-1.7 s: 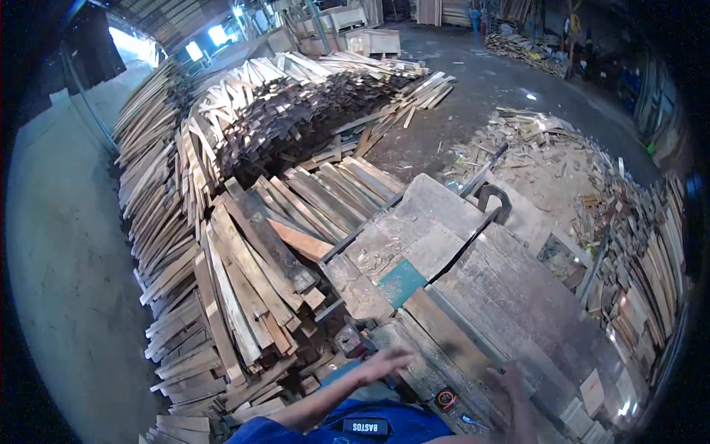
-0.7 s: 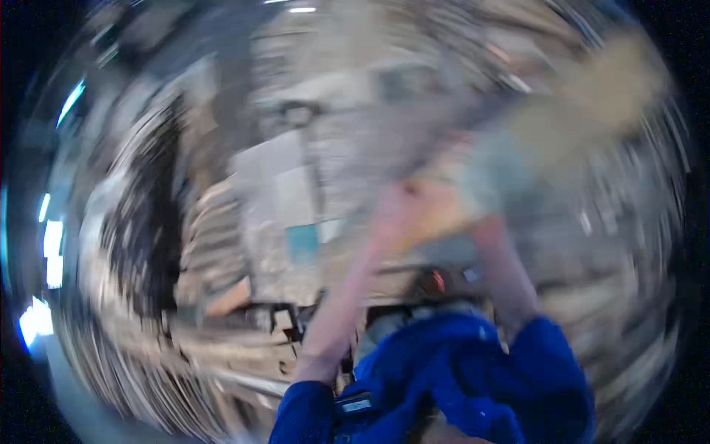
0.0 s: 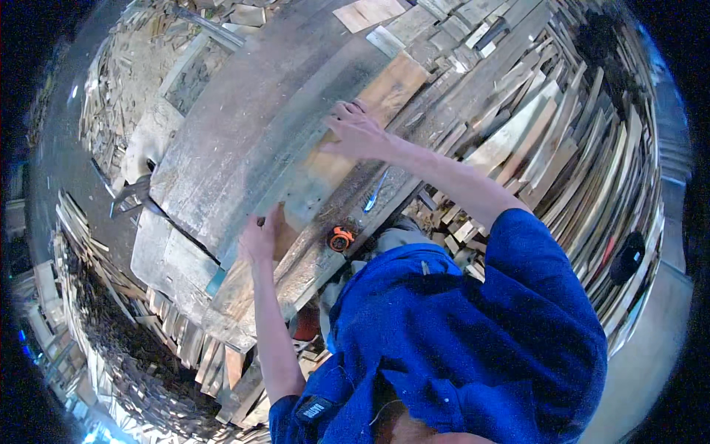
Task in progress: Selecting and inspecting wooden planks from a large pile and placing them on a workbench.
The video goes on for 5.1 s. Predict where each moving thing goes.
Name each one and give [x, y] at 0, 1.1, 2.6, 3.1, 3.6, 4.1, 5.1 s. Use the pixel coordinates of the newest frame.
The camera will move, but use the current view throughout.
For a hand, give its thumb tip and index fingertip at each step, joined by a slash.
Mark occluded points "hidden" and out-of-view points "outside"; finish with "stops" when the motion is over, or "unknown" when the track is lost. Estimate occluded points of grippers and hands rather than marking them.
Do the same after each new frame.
long tan wooden plank: [316, 178] [336, 165] [322, 168] [318, 163] [323, 156] [322, 155] [312, 172]
left hand: [274, 209]/[262, 222] [306, 178]/[288, 190] [330, 190]/[288, 180] [334, 189]/[290, 178] [337, 188]/[294, 174] [334, 189]/[291, 177] [239, 286]/[221, 271]
right hand: [323, 149]/[326, 122] [357, 125]/[362, 105] [363, 122]/[367, 99] [366, 111]/[374, 86] [368, 106]/[378, 80] [367, 109]/[374, 83] [365, 105]/[349, 99]

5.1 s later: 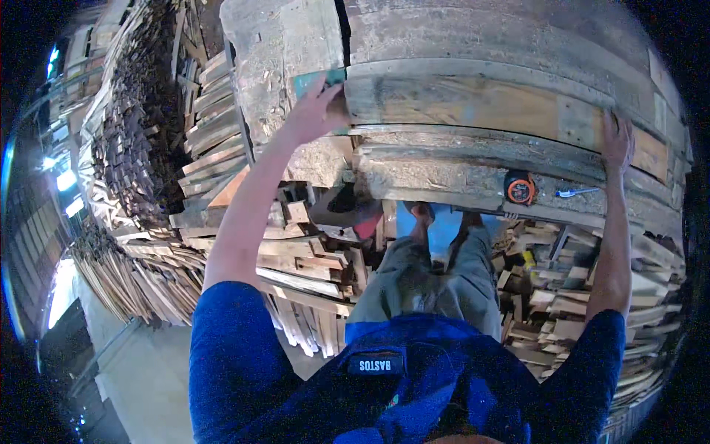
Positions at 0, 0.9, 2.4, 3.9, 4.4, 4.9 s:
long tan wooden plank: [521, 109] [533, 113] [397, 289] [234, 377] stops
small wooden offcut: [337, 107] [315, 206] hidden hidden hidden hidden
left hand: [343, 119]/[339, 85] [317, 209]/[310, 198] [431, 298]/[448, 288] [405, 359]/[412, 358] [390, 378]/[383, 374] [378, 384]/[384, 378]
right hand: [612, 130]/[607, 109] [596, 120]/[607, 110] [496, 290]/[506, 286] [417, 289]/[425, 278] [508, 241]/[514, 245] [497, 264]/[506, 264]

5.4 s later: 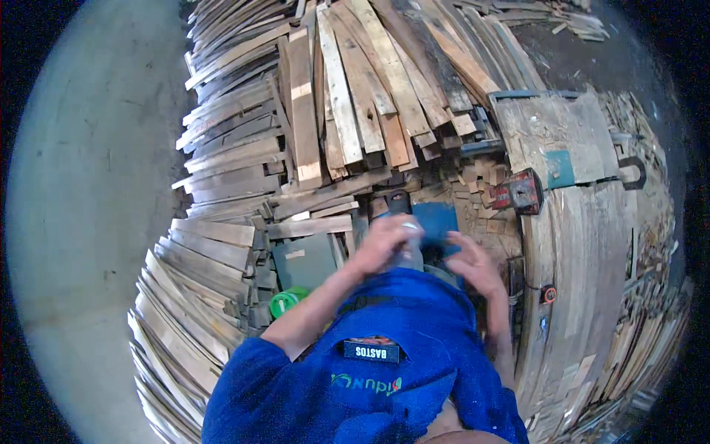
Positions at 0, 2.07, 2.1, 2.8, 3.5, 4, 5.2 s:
clear plastic bag with yellow food: [409, 234] [462, 250] [462, 249] [462, 246] [473, 245] [476, 247] [487, 254]
left hand: [412, 233]/[417, 237] [442, 217]/[429, 234] [442, 216]/[429, 233] [450, 233]/[443, 223] [452, 223]/[447, 220] [454, 231]/[449, 230] [456, 224]/[470, 229]
right hand: [451, 265]/[451, 238] [479, 273]/[482, 268] [480, 272]/[483, 268] [491, 259]/[489, 255] [496, 270]/[492, 269] [494, 266]/[497, 251] [487, 272]/[497, 247]

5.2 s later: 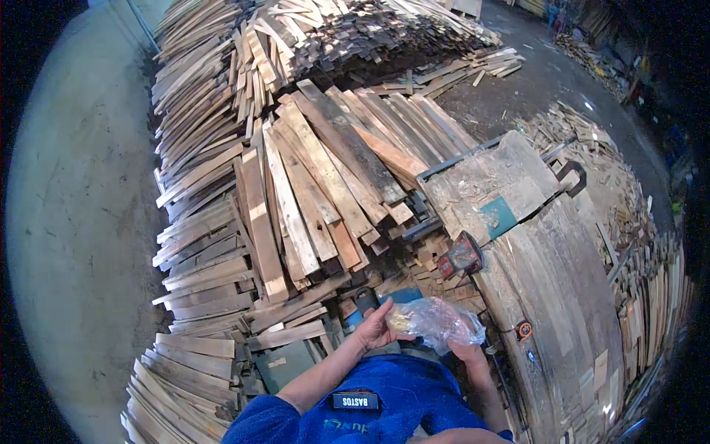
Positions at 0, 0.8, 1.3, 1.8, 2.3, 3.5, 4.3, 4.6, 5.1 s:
clear plastic bag with yellow food: [433, 322] [423, 315] [408, 301] [408, 309] [412, 311] [430, 317] [439, 316] [443, 313] [446, 310]
left hand: [398, 306]/[414, 306] [406, 308]/[414, 315] [394, 286]/[407, 283] [397, 291]/[413, 287] [407, 296]/[415, 294] [425, 311]/[428, 309] [427, 306]/[433, 305] [431, 301]/[439, 305] [435, 296]/[444, 292]
right hand: [436, 336]/[439, 314] [414, 329]/[425, 301] [408, 325]/[429, 290] [429, 316]/[429, 304] [425, 339]/[422, 334] [453, 306]/[450, 300] [459, 307]/[456, 307] [467, 301]/[460, 298] [476, 292]/[467, 293]

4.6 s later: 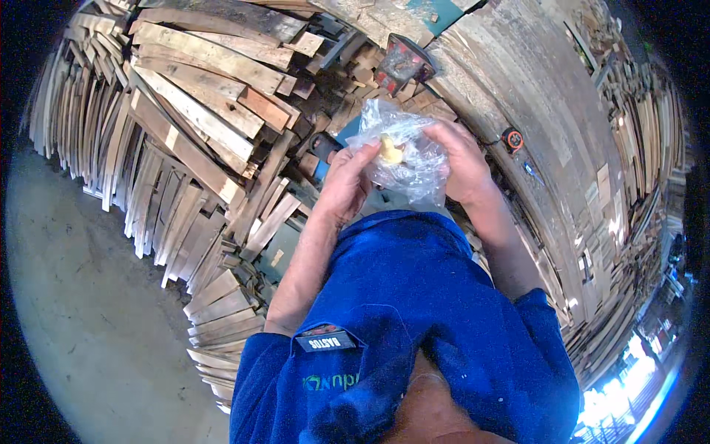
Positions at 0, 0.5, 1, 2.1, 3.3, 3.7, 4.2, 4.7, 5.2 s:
clear plastic bag with yellow food: [399, 153] [400, 154] [391, 158] outside outside outside outside outside outside
left hand: [375, 143]/[391, 141] [374, 139]/[388, 126] [360, 130]/[384, 131] outside/[575, 438] outside outside outside outside outside
right hand: [428, 127]/[416, 125] [436, 116]/[423, 119] [421, 134]/[414, 140] unknown

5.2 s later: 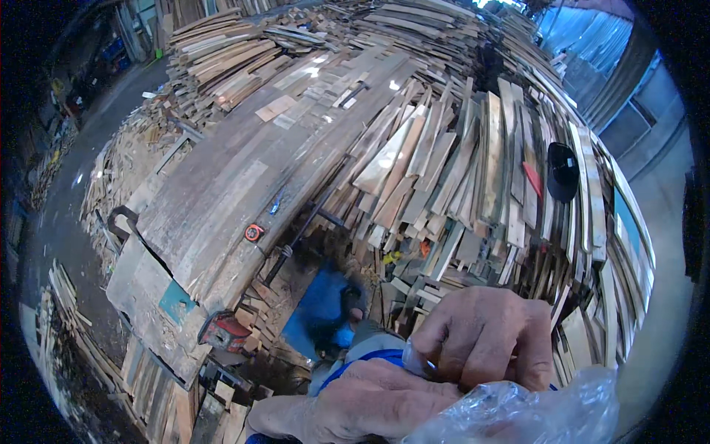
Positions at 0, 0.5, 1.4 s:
clear plastic bag with yellow food: [516, 415] [465, 390] [331, 350]
left hand: [432, 435]/[490, 380] outside/[467, 386] [326, 358]/[317, 335]
right hand: [530, 395]/[506, 408] [480, 413]/[477, 376] [331, 354]/[327, 346]

